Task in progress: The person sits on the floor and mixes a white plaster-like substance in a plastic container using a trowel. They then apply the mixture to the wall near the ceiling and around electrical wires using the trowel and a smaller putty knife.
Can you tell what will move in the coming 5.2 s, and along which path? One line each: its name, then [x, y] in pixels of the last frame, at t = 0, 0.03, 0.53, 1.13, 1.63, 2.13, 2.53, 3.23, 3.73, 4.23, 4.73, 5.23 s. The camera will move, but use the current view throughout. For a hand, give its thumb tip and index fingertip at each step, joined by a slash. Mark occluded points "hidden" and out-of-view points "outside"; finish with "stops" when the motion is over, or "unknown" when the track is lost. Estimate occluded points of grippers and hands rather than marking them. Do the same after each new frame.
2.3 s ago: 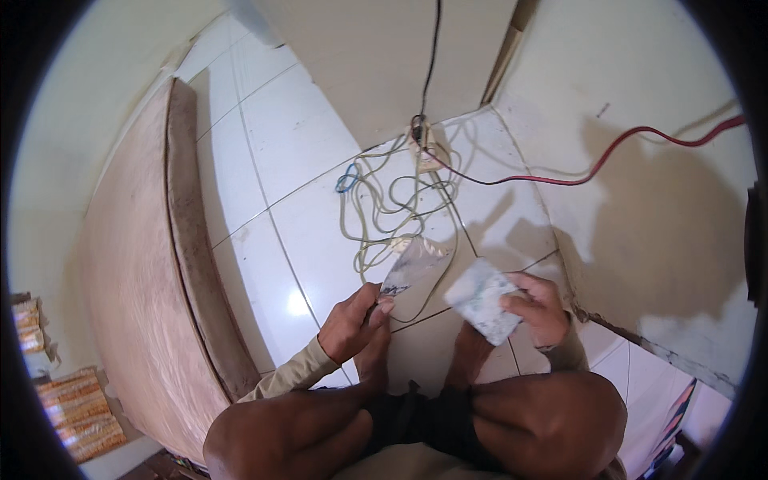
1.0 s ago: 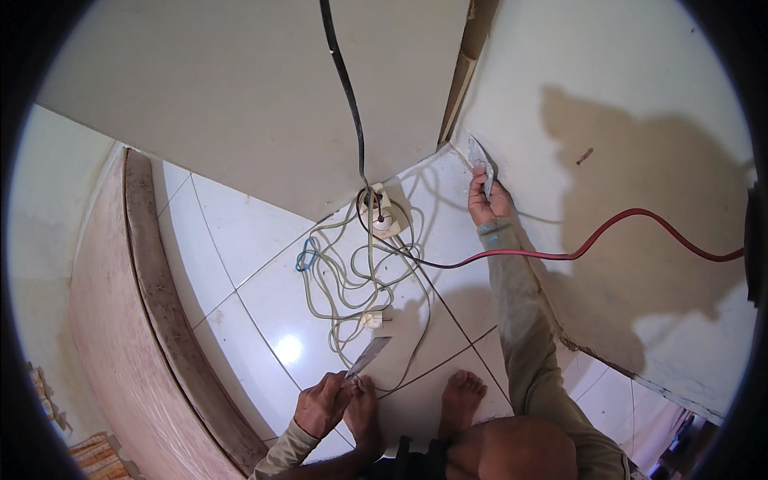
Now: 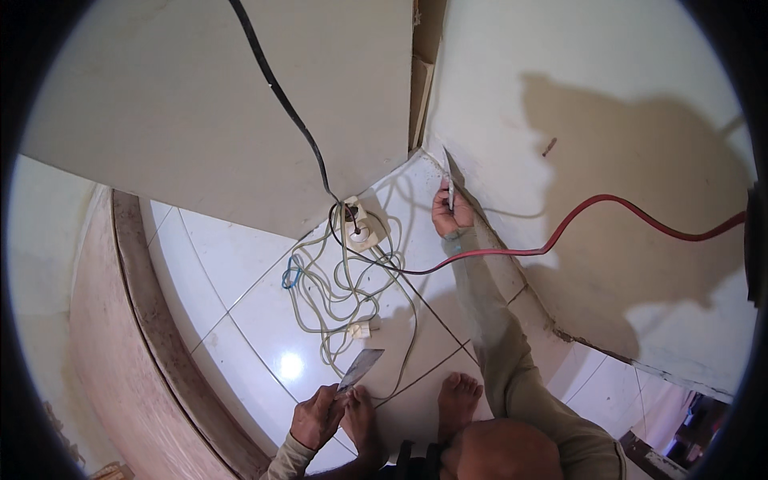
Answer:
flat rectangular plaster scraper: [451, 178] [455, 179] [486, 242] [430, 171] [447, 194] [492, 229] [429, 170] [487, 219] [444, 170] [471, 225] [435, 179] [489, 240]
right hand: [453, 186]/[448, 177] [458, 187]/[453, 178] [486, 237]/[472, 220] [435, 174]/[431, 167] [453, 198]/[450, 192] [489, 235]/[482, 224] [432, 177]/[428, 168] [485, 226]/[474, 217] [448, 175]/[443, 166] [471, 232]/[461, 222] [442, 183]/[438, 174] [493, 237]/[488, 229]

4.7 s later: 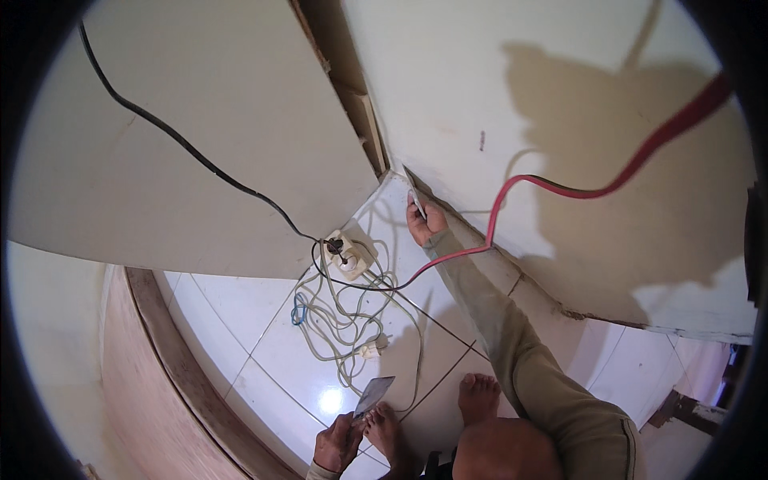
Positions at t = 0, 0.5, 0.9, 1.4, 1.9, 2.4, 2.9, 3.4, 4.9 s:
metal putty knife with handle: [371, 397] [381, 390] [406, 374] [367, 394] [266, 466] hidden hidden hidden hidden
flat rectangular plaster scraper: [414, 194] [477, 240] [484, 324] [401, 357] [303, 401] hidden hidden hidden hidden
left hand: [363, 428]/[353, 417] [371, 423]/[360, 412] [393, 400]/[396, 405] [360, 423]/[371, 419] outside unknown
right hand: [422, 197]/[416, 188] [480, 236]/[474, 230] [499, 336]/[496, 315] [430, 359]/[412, 355] [369, 433]/[309, 408] unknown

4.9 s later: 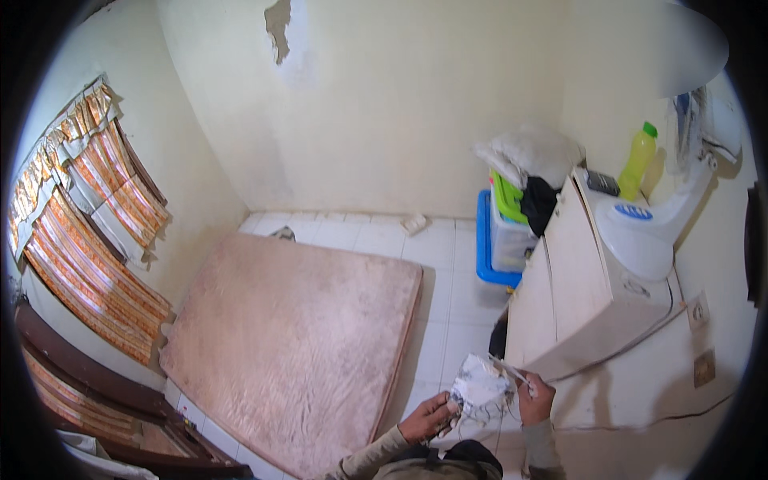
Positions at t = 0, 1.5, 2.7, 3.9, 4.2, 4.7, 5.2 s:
metal putty knife with handle: [476, 385] [423, 181] [351, 150] [291, 150] stops
flat rectangular plaster scraper: [510, 370] [442, 176] [361, 102] [305, 93] [301, 103] [304, 107] [312, 132]
left hand: [456, 405]/[459, 411] [416, 192]/[415, 185] [348, 155]/[346, 157] [285, 154]/[284, 155] [279, 154]/[278, 155] [279, 150]/[279, 152] [284, 150]/[284, 152]
right hand: [524, 386]/[518, 376] [446, 170]/[446, 170] [363, 101]/[364, 101] [305, 97]/[303, 91] [303, 106]/[302, 98] [304, 111]/[304, 104] [309, 135]/[313, 130]

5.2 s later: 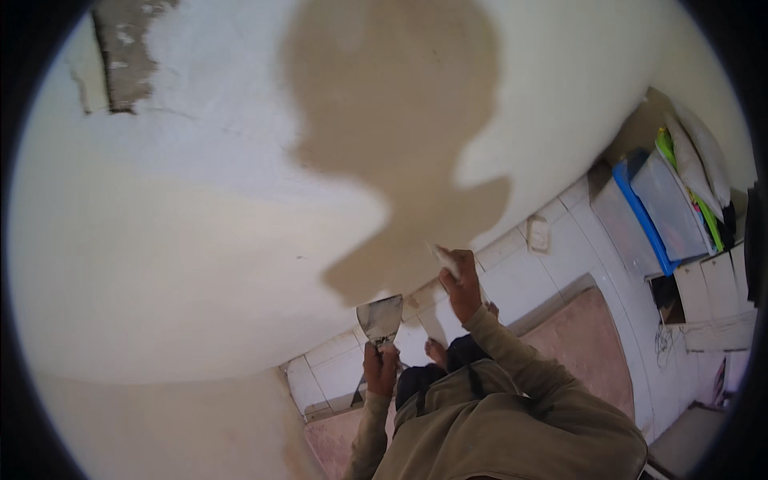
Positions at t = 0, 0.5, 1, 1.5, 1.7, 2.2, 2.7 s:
metal putty knife with handle: [379, 324] [466, 294] [463, 292] [460, 303] [458, 304] [448, 309] [448, 312]
flat rectangular plaster scraper: [445, 260] [492, 291] [480, 294] [479, 305] [479, 305] [470, 307] [469, 306]
plastic container of white plaster: [539, 234] [539, 234] [539, 234] [543, 238] [520, 260] [456, 290] [453, 289]
left hand: [396, 345]/[391, 344] [483, 308]/[465, 297] [471, 304]/[462, 295] [466, 313]/[458, 306] [469, 313]/[460, 307] [463, 315]/[454, 318] [461, 316]/[455, 317]
right hand: [447, 272]/[443, 253] [492, 300]/[488, 297] [541, 259]/[540, 260] [541, 255]/[540, 256] [521, 277]/[523, 279] [479, 303]/[481, 301] [472, 307]/[473, 305]

